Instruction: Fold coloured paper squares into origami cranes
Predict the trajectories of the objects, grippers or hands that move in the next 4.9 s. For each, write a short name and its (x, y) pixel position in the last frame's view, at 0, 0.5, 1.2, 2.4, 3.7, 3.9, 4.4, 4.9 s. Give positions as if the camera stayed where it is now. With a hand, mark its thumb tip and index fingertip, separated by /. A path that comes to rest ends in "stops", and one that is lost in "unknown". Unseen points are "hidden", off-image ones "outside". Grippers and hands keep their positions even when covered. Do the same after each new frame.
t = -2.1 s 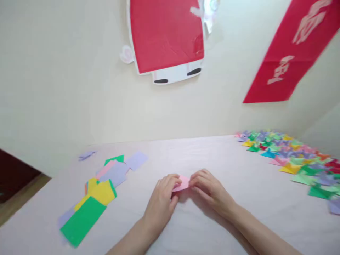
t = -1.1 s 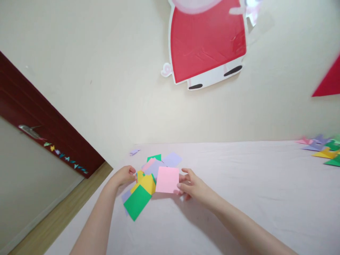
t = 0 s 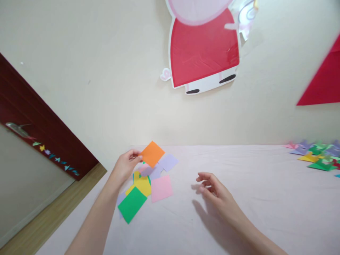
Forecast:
orange paper square: (152, 154) (219, 189) (232, 203) (229, 203) (224, 203) stops
left hand: (141, 158)/(141, 158) (206, 178)/(203, 187) (208, 192)/(213, 204) (218, 191)/(225, 196) (212, 219)/(222, 205) (216, 221)/(223, 206) (223, 221)/(224, 203) (222, 220)/(226, 205)
right hand: (200, 186)/(197, 178) (232, 182)/(235, 196) (244, 194)/(242, 198) (241, 192)/(237, 194) (233, 198)/(233, 204) (233, 196)/(230, 198) stops

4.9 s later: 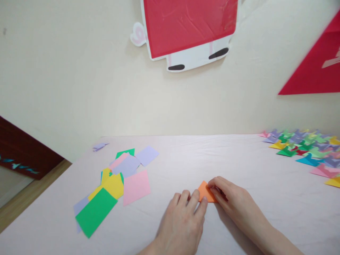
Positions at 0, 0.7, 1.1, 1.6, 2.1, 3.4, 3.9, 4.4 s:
left hand: (201, 216)/(206, 199) (201, 216)/(205, 201) (202, 216)/(204, 203) (201, 215)/(197, 206) (190, 213)/(191, 203) unknown
right hand: (214, 188)/(210, 194) (215, 189)/(210, 193) (210, 197)/(209, 194) (219, 199)/(212, 190) (241, 204)/(225, 186) unknown

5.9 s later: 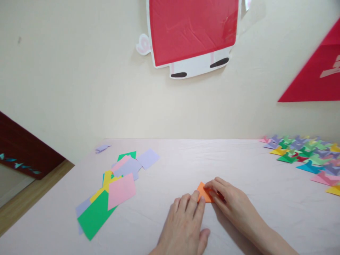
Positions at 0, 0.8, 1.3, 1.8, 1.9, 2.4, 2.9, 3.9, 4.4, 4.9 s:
orange paper square: (203, 193) (204, 193) (204, 193) (204, 192) (204, 191) (204, 192) (203, 192) (206, 204) (205, 200) (204, 199)
left hand: (209, 231)/(204, 200) (211, 231)/(206, 201) (210, 229)/(205, 200) (211, 230)/(207, 201) (211, 230)/(207, 201) (211, 228)/(204, 203) (207, 229)/(195, 203) (208, 244)/(199, 198) (207, 240)/(201, 205) (197, 230)/(207, 211)
right hand: (212, 191)/(207, 194) (212, 189)/(206, 192) (212, 189)/(206, 192) (210, 192)/(205, 191) (209, 194)/(205, 191) (212, 198)/(205, 191) (222, 198)/(212, 189) (220, 203)/(210, 209) (213, 197)/(214, 205) (207, 192)/(207, 196)

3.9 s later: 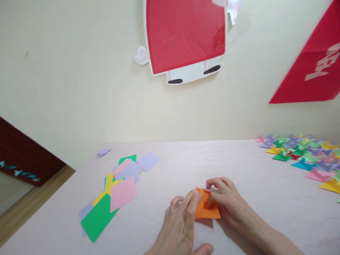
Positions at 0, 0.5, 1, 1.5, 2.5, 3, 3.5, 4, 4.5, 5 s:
left hand: (208, 241)/(197, 197) (206, 238)/(200, 204) (197, 229)/(206, 210) (198, 227)/(204, 207) (207, 236)/(205, 208) (218, 252)/(205, 208) (220, 254)/(205, 210) outside/(196, 214) (193, 232)/(187, 195) (189, 234)/(183, 193)
right hand: (218, 202)/(209, 208) (211, 196)/(213, 204) (206, 192)/(206, 196) (206, 192)/(205, 194) (207, 192)/(204, 197) (205, 197)/(204, 198) (208, 203)/(204, 196) (222, 199)/(215, 184) (215, 207)/(203, 191) (218, 207)/(194, 196)

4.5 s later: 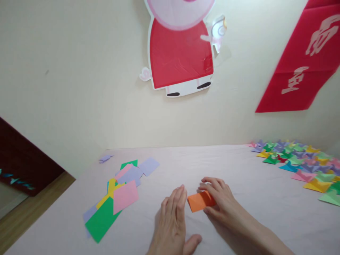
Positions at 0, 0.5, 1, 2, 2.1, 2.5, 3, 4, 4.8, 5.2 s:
orange paper square: (200, 201) (197, 203) (195, 208) (204, 203) stops
left hand: (191, 231)/(185, 195) (187, 233)/(181, 192) (191, 234)/(181, 197) (216, 254)/(204, 208) (217, 251)/(204, 207) (212, 242)/(206, 207) (203, 230)/(208, 210) (204, 234)/(206, 210) outside/(208, 213) outside/(208, 213)
right hand: (211, 207)/(200, 193) (213, 207)/(192, 197) (198, 210)/(199, 218) (209, 197)/(210, 202) (210, 197)/(208, 199) (208, 197)/(205, 200) (208, 197)/(204, 200) (208, 196)/(205, 201) (210, 209)/(204, 201) (213, 208)/(205, 200)

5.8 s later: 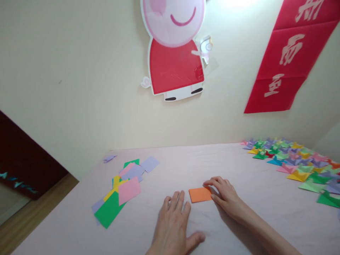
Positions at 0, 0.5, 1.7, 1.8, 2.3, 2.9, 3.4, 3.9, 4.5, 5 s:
orange paper square: (200, 194) (199, 194) (187, 176) (190, 175) (189, 176) (188, 178) (187, 185) (193, 180) (189, 181) (190, 182)
left hand: (206, 235)/(191, 204) (200, 200)/(198, 190) (186, 171)/(178, 163) (189, 174)/(179, 161) (191, 178)/(183, 165) (189, 176)/(185, 166) (188, 176)/(189, 168) (189, 179)/(190, 179) stops
right hand: (215, 195)/(204, 188) (204, 195)/(200, 191) (196, 176)/(196, 163) (197, 176)/(197, 163) (197, 176)/(193, 174) (195, 177)/(192, 179) (192, 182)/(192, 185) (194, 178)/(194, 178) (194, 176)/(194, 178) (194, 178)/(195, 181)

